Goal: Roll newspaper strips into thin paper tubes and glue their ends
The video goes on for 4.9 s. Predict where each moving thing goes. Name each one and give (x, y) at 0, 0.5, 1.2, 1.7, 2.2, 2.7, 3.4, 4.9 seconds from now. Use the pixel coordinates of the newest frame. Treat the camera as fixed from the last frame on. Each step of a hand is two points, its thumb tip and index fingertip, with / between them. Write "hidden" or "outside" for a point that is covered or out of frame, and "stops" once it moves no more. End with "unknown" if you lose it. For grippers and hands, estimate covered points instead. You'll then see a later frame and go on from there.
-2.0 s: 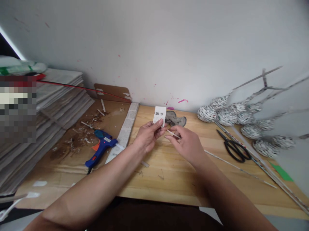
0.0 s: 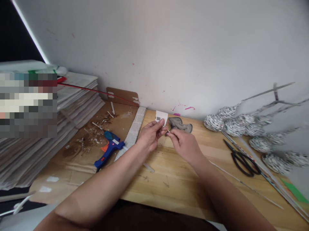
rolled newspaper tube: (217, 167) (229, 177) (225, 177) (227, 180) (233, 180) (153, 214) outside (102, 227)
blue hot glue gun: (112, 146) (112, 146) (112, 146) (112, 146) (112, 146) (112, 146) (111, 143) (115, 154)
left hand: (164, 120)/(161, 124) (166, 121)/(163, 125) (167, 121)/(165, 124) (167, 122)/(165, 124) (167, 122)/(164, 124) (115, 173)/(115, 173) (72, 200)/(73, 201) (68, 179)/(72, 171)
right hand: (169, 134)/(170, 139) (171, 134)/(170, 141) (170, 133)/(170, 138) (170, 134)/(170, 140) (172, 133)/(170, 140) (128, 169)/(129, 174) (105, 152)/(115, 153) (110, 171)/(122, 170)

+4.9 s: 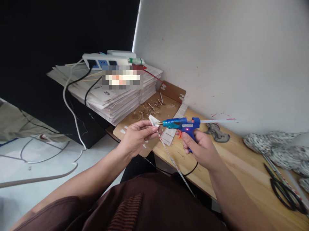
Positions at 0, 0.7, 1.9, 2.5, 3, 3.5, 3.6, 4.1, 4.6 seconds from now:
rolled newspaper tube: (173, 161) (171, 160) (169, 159) (166, 158) (162, 157) (170, 157) (172, 157) (183, 141) (195, 139)
blue hot glue gun: (184, 126) (183, 126) (178, 125) (176, 127) (170, 119) (166, 119) stops
left hand: (158, 128)/(156, 125) (155, 129)/(153, 126) (154, 130)/(153, 127) (149, 128)/(148, 125) (142, 126)/(139, 122) (152, 130)/(148, 126) (156, 129)/(153, 127) (178, 131)/(176, 129) (195, 132)/(190, 129)
right hand: (182, 134)/(182, 139) (179, 134)/(179, 138) (175, 132)/(175, 136) (174, 133)/(174, 138) (170, 117)/(167, 120) (171, 121)/(166, 126) (166, 133)/(166, 129) (185, 144)/(184, 150) (196, 144)/(192, 148)

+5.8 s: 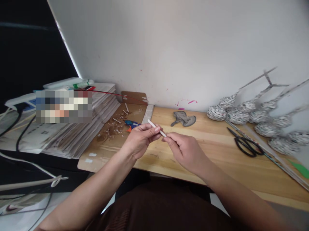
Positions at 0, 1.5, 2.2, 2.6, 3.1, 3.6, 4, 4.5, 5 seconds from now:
rolled newspaper tube: (164, 135) (194, 166) (196, 169) (197, 146) (265, 151) (245, 134) (247, 135) hidden hidden
blue hot glue gun: (133, 125) (133, 125) (133, 125) (133, 125) (133, 125) (133, 125) (133, 125) (133, 128) (115, 121)
left hand: (160, 128)/(158, 128) (169, 133)/(170, 131) (172, 131)/(171, 132) (170, 122)/(169, 122) (166, 130)/(165, 130) (161, 123)/(159, 133) (165, 136)/(166, 139) (137, 135)/(126, 126) (112, 130)/(105, 118)
right hand: (166, 139)/(165, 146) (176, 140)/(176, 150) (177, 143)/(173, 153) (203, 153)/(197, 157) (272, 155)/(267, 154) (252, 138)/(250, 137) (255, 139)/(253, 140) (184, 120)/(189, 113) (185, 119)/(183, 117)

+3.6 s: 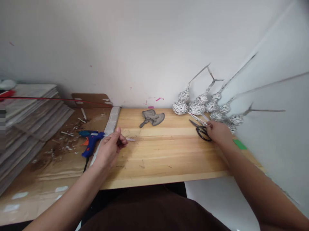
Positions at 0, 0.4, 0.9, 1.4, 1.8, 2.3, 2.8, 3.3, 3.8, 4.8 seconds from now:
blue hot glue gun: (92, 140) (92, 140) (89, 139) (42, 139) (40, 152) (69, 142) (57, 147) stops
left hand: (122, 129)/(122, 139) (129, 142)/(131, 144) (96, 147)/(79, 138) (46, 152)/(30, 137) (30, 163)/(31, 149) (61, 149)/(68, 137) (103, 159)/(107, 154) (107, 145)/(105, 147) (150, 119)/(150, 118) (101, 162)/(103, 159)
right hand: (208, 125)/(207, 125) (210, 126)/(209, 127) (152, 119)/(157, 110) (154, 118)/(153, 115) (154, 118)/(152, 115) (154, 118)/(154, 116) (154, 118)/(153, 110) (149, 119)/(152, 112) (154, 119)/(151, 117) (156, 115)/(157, 109)

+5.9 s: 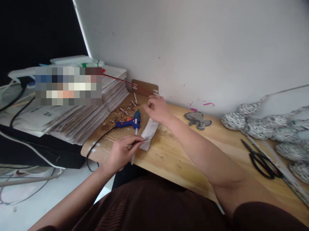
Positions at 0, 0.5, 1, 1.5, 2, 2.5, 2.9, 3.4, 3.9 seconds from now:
long newspaper strip: (151, 128) (162, 127) (171, 142) (169, 145) (170, 140) (174, 148) (175, 149) (177, 150) (181, 151)
long newspaper strip: hidden hidden (159, 117) (163, 111) (154, 132) (143, 133) (142, 133) (148, 130) (148, 130)
left hand: (142, 143)/(145, 141) (154, 151)/(160, 148) (166, 135)/(164, 133) (172, 121)/(164, 119) (164, 113)/(164, 113) (156, 117)/(158, 110) (153, 117)/(154, 110) (172, 126)/(166, 135) (175, 150)/(180, 140)
right hand: (145, 107)/(146, 106) (164, 122)/(161, 128) (170, 125)/(170, 125) (173, 125)/(174, 127) (173, 128)/(174, 129) (172, 132)/(173, 133) (173, 133)/(172, 133) (175, 129)/(174, 129) (180, 124)/(180, 123)

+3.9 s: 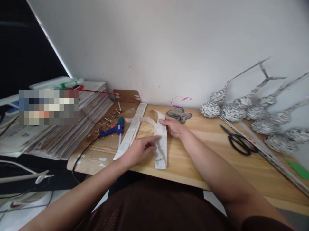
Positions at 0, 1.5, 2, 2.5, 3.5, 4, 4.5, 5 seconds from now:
left hand: (155, 147)/(159, 136) (149, 179)/(152, 175) unknown
right hand: (158, 122)/(158, 121) (174, 107)/(175, 107) (162, 117)/(164, 116) (155, 128)/(156, 126) (158, 148)/(160, 148) (161, 122)/(161, 124) (161, 125)/(163, 128) (168, 117)/(167, 121)

